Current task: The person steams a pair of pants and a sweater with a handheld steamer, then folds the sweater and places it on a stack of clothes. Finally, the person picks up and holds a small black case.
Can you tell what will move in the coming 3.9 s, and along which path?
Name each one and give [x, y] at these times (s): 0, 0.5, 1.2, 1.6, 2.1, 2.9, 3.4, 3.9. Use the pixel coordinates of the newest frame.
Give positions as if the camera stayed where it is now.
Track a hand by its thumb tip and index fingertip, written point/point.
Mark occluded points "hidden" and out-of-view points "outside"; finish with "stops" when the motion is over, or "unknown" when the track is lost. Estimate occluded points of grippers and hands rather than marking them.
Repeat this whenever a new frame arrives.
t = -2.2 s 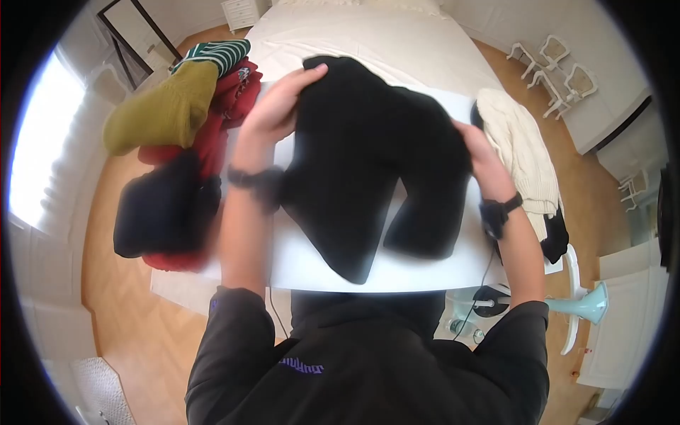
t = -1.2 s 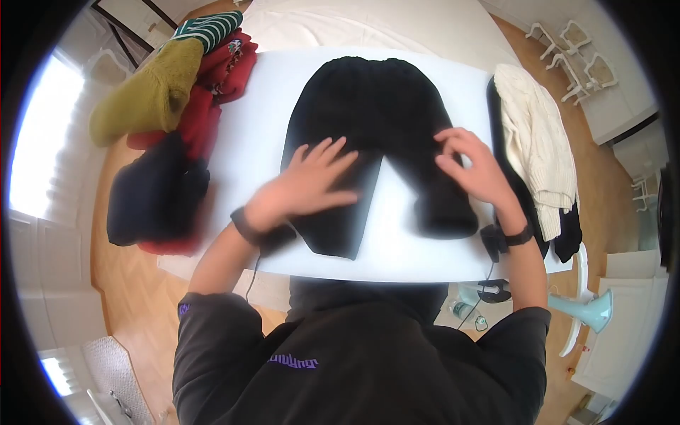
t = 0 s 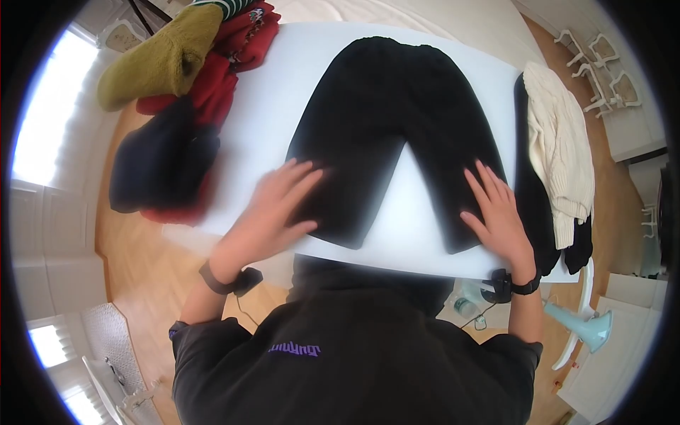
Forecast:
black pants: [393, 119] [397, 127] [402, 127] [398, 125] [397, 125] [398, 131] [408, 143] [408, 143]
left hand: [308, 221]/[322, 179] [335, 175]/[335, 149] [391, 122]/[389, 71] [356, 190]/[375, 130] [345, 241]/[352, 181] [325, 241]/[324, 207] [324, 181]/[334, 136] [412, 138]/[415, 103]
right hand: [465, 215]/[469, 172] [466, 218]/[470, 182] [423, 104]/[427, 70] [423, 186]/[420, 141] [445, 236]/[450, 190] [459, 249]/[468, 212] [558, 297]/[561, 310] [577, 312]/[575, 315]

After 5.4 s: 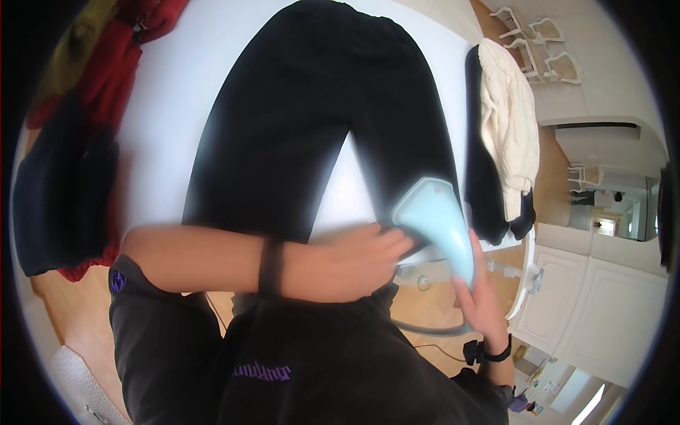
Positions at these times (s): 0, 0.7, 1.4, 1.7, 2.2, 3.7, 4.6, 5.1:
black pants: [335, 112] [328, 115] [330, 119] [338, 117] [342, 111] [340, 106] [356, 118] [333, 106]
light blue handheld steamer: [441, 223] [414, 90] [474, 203] [450, 222] [440, 104] outside [352, 424] [275, 359]
left hand: [373, 289]/[369, 261] [362, 289]/[380, 257] [370, 270]/[385, 251] [372, 271]/[389, 250] [358, 285]/[392, 255] [322, 297]/[333, 252] [301, 280]/[309, 274] [261, 279]/[262, 240]
right hand: [455, 275]/[473, 232] [437, 127]/[445, 100] [486, 260]/[504, 214] [465, 274]/[484, 229] [440, 134]/[449, 99] [359, 303]/[349, 252] [339, 314]/[327, 272] [331, 290]/[338, 220]

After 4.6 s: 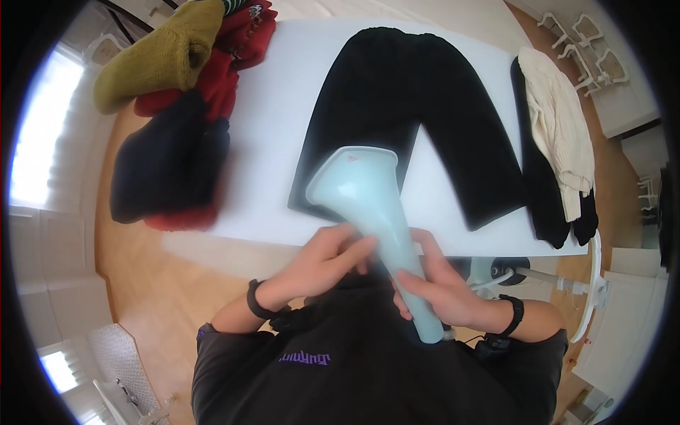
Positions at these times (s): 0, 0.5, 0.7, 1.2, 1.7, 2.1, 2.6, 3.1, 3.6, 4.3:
black pants: [409, 106] [398, 105] [393, 105] [373, 117] [381, 146] [393, 121] [389, 123] [399, 115] [406, 115] [406, 115]
light blue handheld steamer: [374, 210] [358, 196] [336, 172] [336, 74] [310, 128] [358, 201] [344, 90] [372, 63] [517, 206] [459, 99]
left hand: [371, 237]/[379, 240] [337, 248]/[341, 210] [337, 249]/[342, 209] [335, 243]/[338, 211] [323, 235]/[318, 212] [334, 250]/[338, 221] [340, 250]/[344, 221] [339, 247]/[344, 220] [423, 265]/[438, 225] [445, 255]/[460, 214]
right hand: [401, 267]/[394, 237] [395, 243]/[405, 194] [385, 213]/[397, 173] [380, 75]/[391, 68] [390, 146]/[396, 114] [408, 251]/[412, 201] [396, 98]/[399, 82] [419, 71]/[418, 56] [541, 253]/[547, 219] [497, 115]/[489, 98]

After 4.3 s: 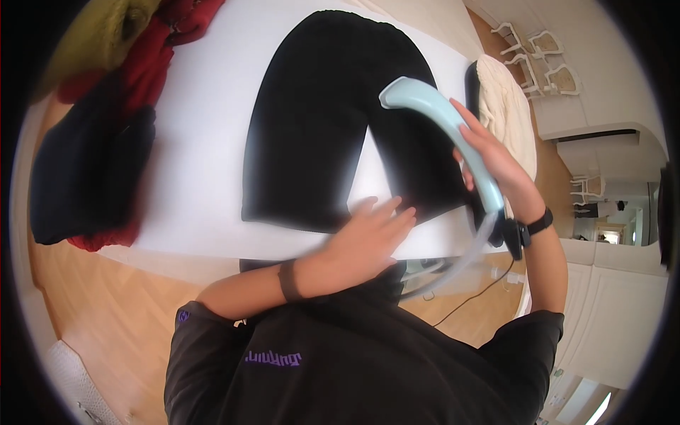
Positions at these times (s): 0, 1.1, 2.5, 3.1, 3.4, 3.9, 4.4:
light blue handheld steamer: [433, 108] [561, 266] [536, 287] [546, 287] stops
left hand: [393, 260]/[410, 220] [313, 216]/[315, 177] [314, 215]/[316, 182] [318, 239]/[326, 204] [273, 195]/[270, 156] [300, 217]/[279, 158] [312, 37]/[293, 31]
right hand: [462, 125]/[453, 105] [532, 274]/[539, 273] [514, 281]/[509, 295] [451, 194]/[469, 169] [474, 194]/[484, 177] [347, 296]/[347, 240] [323, 263]/[318, 248]

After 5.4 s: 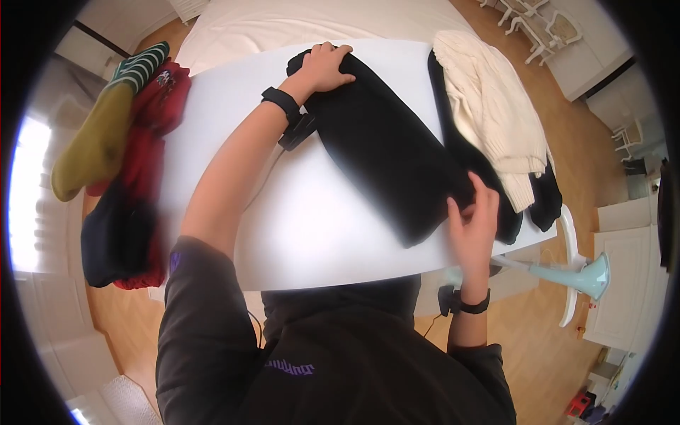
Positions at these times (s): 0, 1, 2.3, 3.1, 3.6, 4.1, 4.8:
black pants: [388, 143] [355, 192] [338, 132] [349, 145] [324, 159] [187, 187] [85, 240]
left hand: [351, 76]/[349, 48] [355, 183]/[362, 135] [288, 118]/[299, 130] [349, 167]/[333, 120] [306, 174]/[254, 132] [166, 242]/[162, 209] [67, 237]/[73, 227]
right hand: [456, 204]/[473, 175] [424, 270]/[423, 253] [355, 73]/[363, 65] [334, 110]/[322, 82] [329, 126]/[320, 105] [226, 127]/[218, 126] [87, 244]/[124, 202]

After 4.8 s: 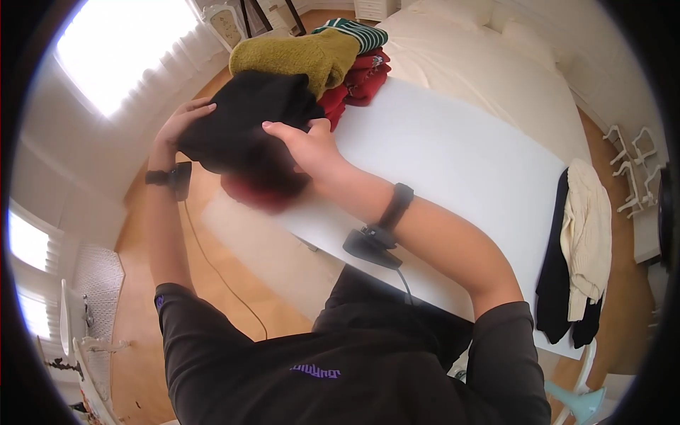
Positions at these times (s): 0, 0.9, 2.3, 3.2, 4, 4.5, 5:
black pants: [246, 122] [267, 128] stops
cream knit sweater: [589, 234] [589, 234] [589, 234] [589, 234] [589, 234] [589, 234] [599, 221]
left hand: [214, 105]/[221, 104] [251, 160]/[216, 106] [473, 162]/[474, 177] [474, 155]/[477, 160] [476, 162]/[472, 161] [471, 145]/[479, 158] [470, 143]/[478, 160]
right hand: [266, 125]/[312, 127] [443, 172]/[434, 177] [496, 189]/[492, 191] [494, 191]/[486, 192] [501, 190]/[489, 187] [498, 190]/[487, 188] [568, 181]/[580, 179]

